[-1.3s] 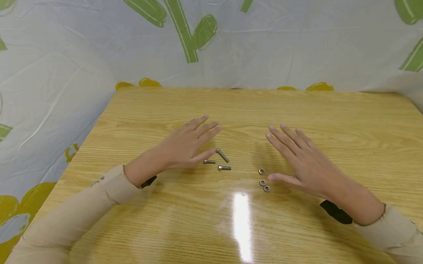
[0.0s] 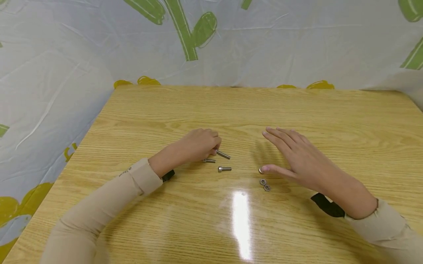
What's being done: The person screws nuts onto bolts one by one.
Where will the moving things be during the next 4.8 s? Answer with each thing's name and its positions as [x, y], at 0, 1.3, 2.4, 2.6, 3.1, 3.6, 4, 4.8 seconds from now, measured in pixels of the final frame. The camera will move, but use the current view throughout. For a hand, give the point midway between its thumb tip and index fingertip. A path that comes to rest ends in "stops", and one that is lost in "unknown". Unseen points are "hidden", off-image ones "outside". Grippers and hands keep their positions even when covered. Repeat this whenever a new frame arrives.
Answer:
long silver bolt: [223, 154] [223, 145] [219, 146] [221, 144] [237, 136] [240, 129] stops
silver hex nut: [261, 171] hidden hidden [264, 159] [262, 144] [260, 125] [259, 129] [256, 132]
left hand: [223, 152] [220, 148] [215, 149] [219, 147] [233, 139] [237, 131] stops
right hand: [270, 151] [266, 167] [264, 170] [266, 164] [270, 138] [265, 125] [263, 129] [262, 135]

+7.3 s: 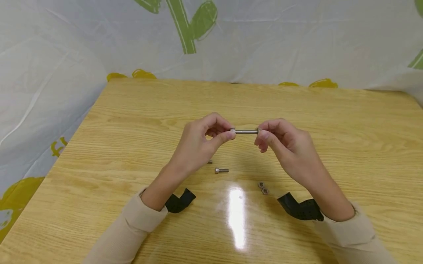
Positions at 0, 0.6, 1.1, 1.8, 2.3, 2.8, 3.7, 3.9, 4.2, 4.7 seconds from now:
silver hex nut: [260, 132] [264, 136] [261, 133] [260, 136] [262, 136] [260, 136] [265, 138] [264, 140] [261, 135] [262, 135]
right hand: [266, 133] [273, 139] [266, 131] [265, 140] [270, 142] [266, 138] [271, 142] [267, 139] stops

